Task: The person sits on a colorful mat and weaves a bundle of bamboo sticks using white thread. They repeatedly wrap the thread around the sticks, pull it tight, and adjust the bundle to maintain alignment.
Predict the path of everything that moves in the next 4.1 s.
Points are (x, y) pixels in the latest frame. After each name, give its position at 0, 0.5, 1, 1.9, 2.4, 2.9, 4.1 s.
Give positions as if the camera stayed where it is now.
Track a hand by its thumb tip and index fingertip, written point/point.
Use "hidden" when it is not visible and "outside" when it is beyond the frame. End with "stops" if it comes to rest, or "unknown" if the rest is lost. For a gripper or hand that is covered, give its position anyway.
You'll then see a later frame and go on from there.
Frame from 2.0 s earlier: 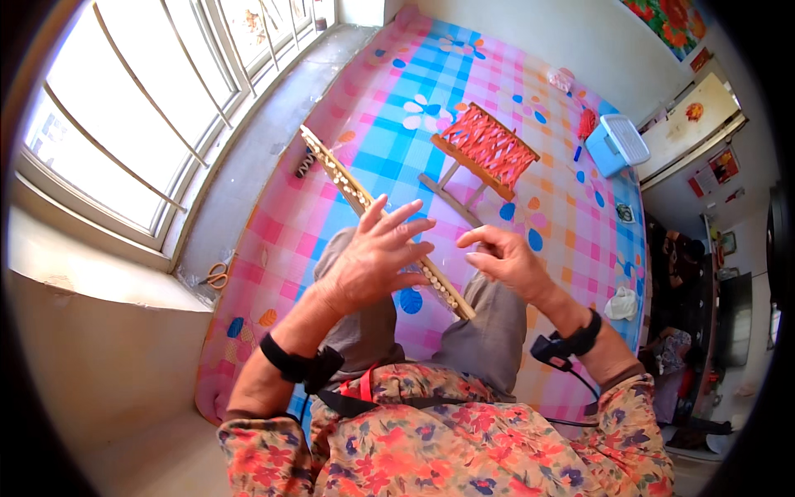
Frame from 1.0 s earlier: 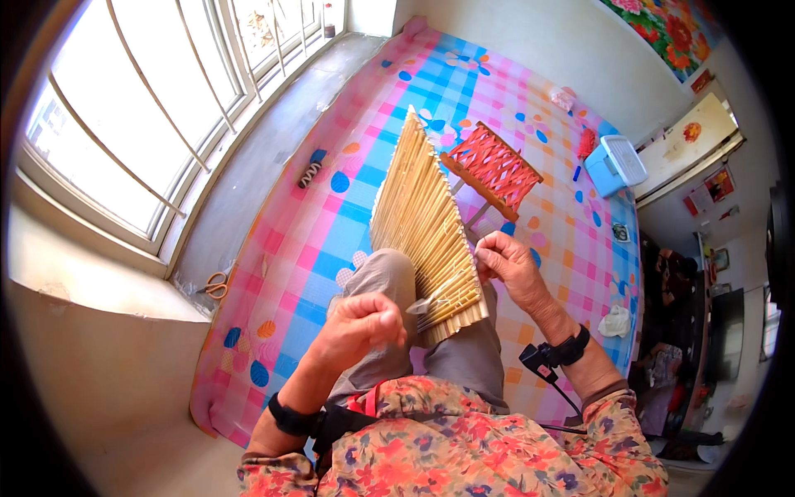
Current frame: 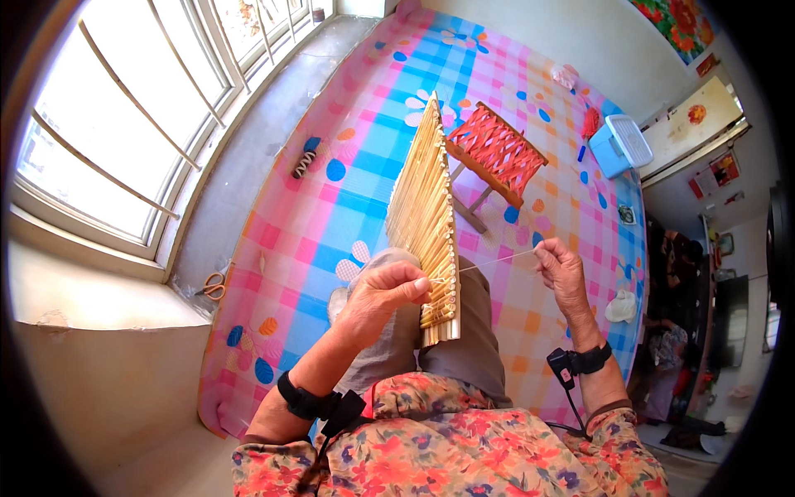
woven bamboo stick panel: (426, 214) (422, 214) (418, 211) (426, 193) (434, 207) (440, 211) (379, 287)
needle with white thread: (503, 258) (517, 251) (523, 246) (534, 257) (536, 259) (543, 265) (471, 332)
left hand: (424, 283)/(429, 290) (415, 275)/(423, 283) (440, 284)/(434, 271) (457, 259)/(462, 249) (466, 292)/(437, 279) (417, 279)/(447, 252) (344, 346)/(362, 331)
right hand: (539, 250)/(537, 253) (568, 235)/(564, 238) (554, 239)/(552, 241) (587, 216)/(583, 219) (589, 205)/(587, 210) (595, 231)/(588, 232) (422, 366)/(409, 359)

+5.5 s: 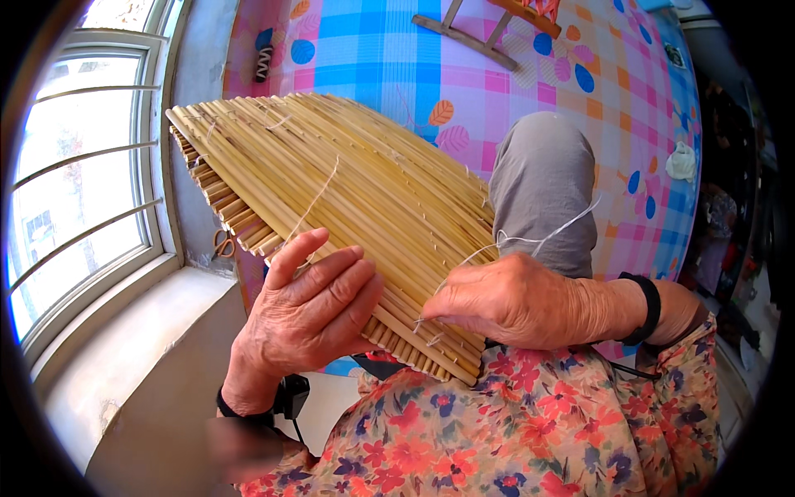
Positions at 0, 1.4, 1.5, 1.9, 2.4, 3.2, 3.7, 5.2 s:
woven bamboo stick panel: (354, 211) (357, 206) (355, 209) (355, 205) (336, 197) (365, 139) (359, 147) (356, 186)
needle with white thread: (499, 242) (502, 246) (497, 247) (448, 280) (455, 265) (543, 212) (503, 229) (474, 222)
left hand: (382, 335)/(372, 281) (379, 323)/(378, 283) (379, 316)/(378, 283) (388, 310)/(391, 272) (403, 309)/(408, 266) (483, 252)/(473, 214) (444, 281)/(457, 253) (370, 307)/(391, 296)
right hand: (451, 324)/(426, 312) (457, 315)/(450, 309) (455, 313)/(447, 306) (489, 287)/(468, 283) (492, 275)/(470, 272) (554, 213)/(543, 211) (520, 243)/(510, 237) (478, 325)/(449, 310)

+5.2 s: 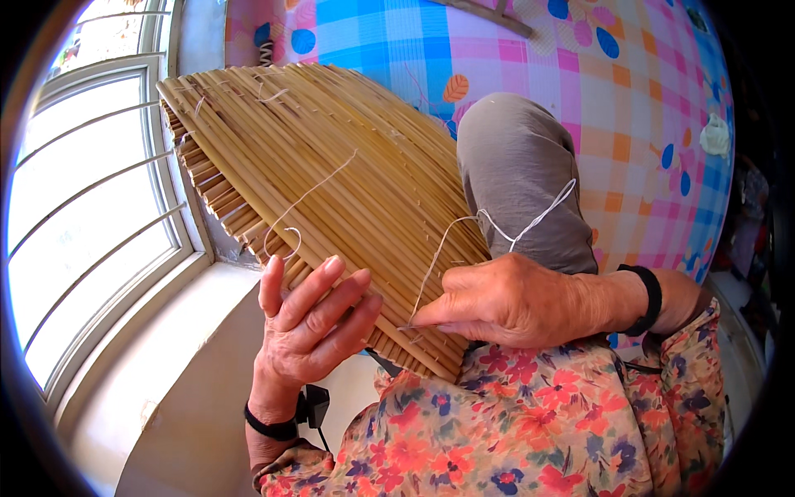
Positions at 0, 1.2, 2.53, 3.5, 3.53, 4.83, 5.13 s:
woven bamboo stick panel: (335, 199) (342, 196) (337, 199) (339, 199) (340, 199) (335, 210) (365, 169)
needle with white thread: (453, 230) (455, 228) (427, 267) (431, 266) (432, 265) (436, 264) hidden
left hand: (358, 311)/(372, 304) (366, 315)/(380, 297) (392, 308)/(394, 289) (389, 297)/(401, 295) (388, 298)/(400, 294) (398, 302)/(406, 300) (466, 254)/(468, 245)
right hand: (454, 334)/(424, 320) (451, 330)/(420, 322) (484, 290)/(464, 285) (493, 293)/(477, 289) (493, 293)/(478, 288) (483, 295)/(463, 292) (538, 230)/(511, 230)

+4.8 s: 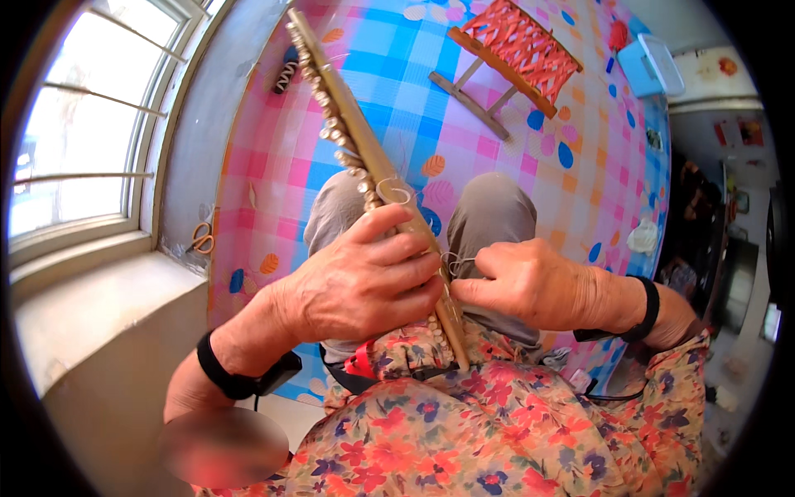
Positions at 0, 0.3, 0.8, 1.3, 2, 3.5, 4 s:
woven bamboo stick panel: (385, 186) (406, 176) (419, 167) (428, 165) (441, 150) (504, 255) (535, 248)
needle with white thread: (453, 263) hidden hidden hidden (450, 269) (602, 303) hidden
left hand: (413, 296)/(431, 286) (482, 255)/(486, 246) (505, 253)/(505, 241) (497, 254)/(501, 242) (475, 250)/(488, 219) (489, 147)/(443, 152) (528, 199)/(505, 204)
right hand: (493, 294)/(478, 288) (529, 252)/(510, 248) (539, 246)/(527, 242) (526, 253)/(517, 245) (501, 250)/(493, 222) (622, 298)/(624, 290) (650, 240)/(644, 243)

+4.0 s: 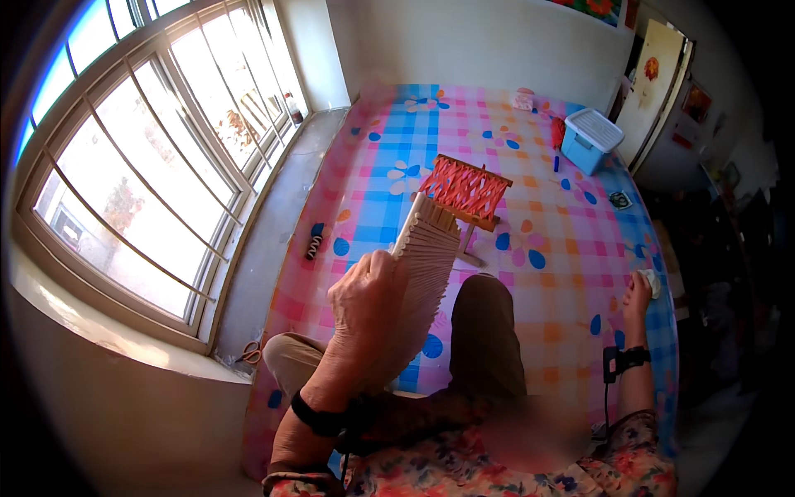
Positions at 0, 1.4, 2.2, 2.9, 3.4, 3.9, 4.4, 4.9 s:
woven bamboo stick panel: (412, 286) (464, 264) (448, 280) (414, 278) (388, 307) (386, 278) stops
needle with white thread: hidden (476, 277) (531, 289) (535, 275) (532, 280) (451, 284) (475, 297) (491, 270)
left hand: (403, 261)/(389, 267) (458, 258)/(447, 252) (441, 267)/(434, 251) (382, 243)/(375, 235) (359, 272)/(350, 263) (456, 325)/(472, 291) (409, 299)/(407, 297) (418, 305)/(417, 301)
right hand: (634, 269)/(630, 276) (469, 316)/(474, 325) (559, 313)/(551, 323) (609, 299)/(607, 300) (577, 281)/(575, 281) (476, 323)/(473, 314) (530, 294)/(528, 294) (561, 225)/(555, 230)

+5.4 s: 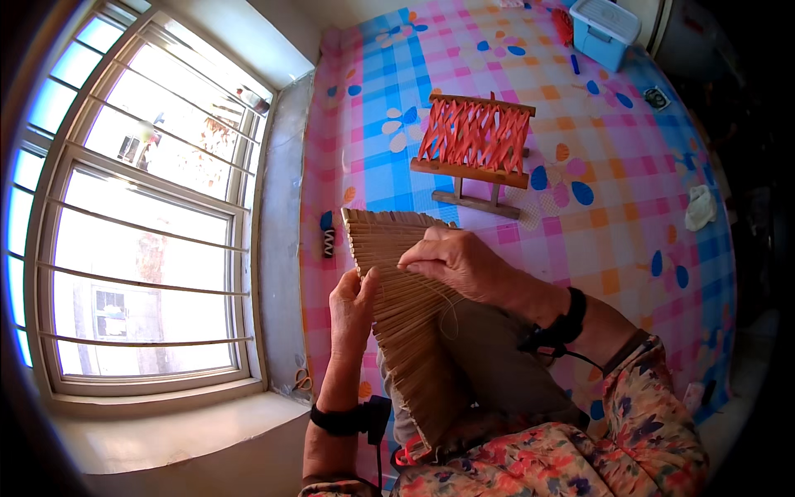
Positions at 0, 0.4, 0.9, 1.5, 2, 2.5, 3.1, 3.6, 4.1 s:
woven bamboo stick panel: (410, 317) (404, 315) (401, 308) (399, 307) (402, 307) (404, 305) (485, 276) (563, 335) (570, 335)
needle with white thread: (441, 301) (446, 307) (442, 303) (438, 293) (439, 292) (439, 290) (488, 280) hidden hidden
left hand: (374, 271)/(368, 278) (364, 274)/(367, 287) (359, 280)/(365, 288) (360, 281)/(367, 283) (361, 280)/(368, 282) (367, 276)/(373, 276) (476, 307)/(461, 308) (599, 379)/(593, 379) (604, 393)/(605, 373)
right hand: (416, 263)/(410, 256) (380, 266)/(371, 258) (380, 266)/(369, 258) (383, 264)/(370, 260) (385, 263)/(370, 259) (389, 254)/(381, 255) (503, 290)/(498, 281) (638, 373)/(635, 363) (649, 388)/(648, 374)

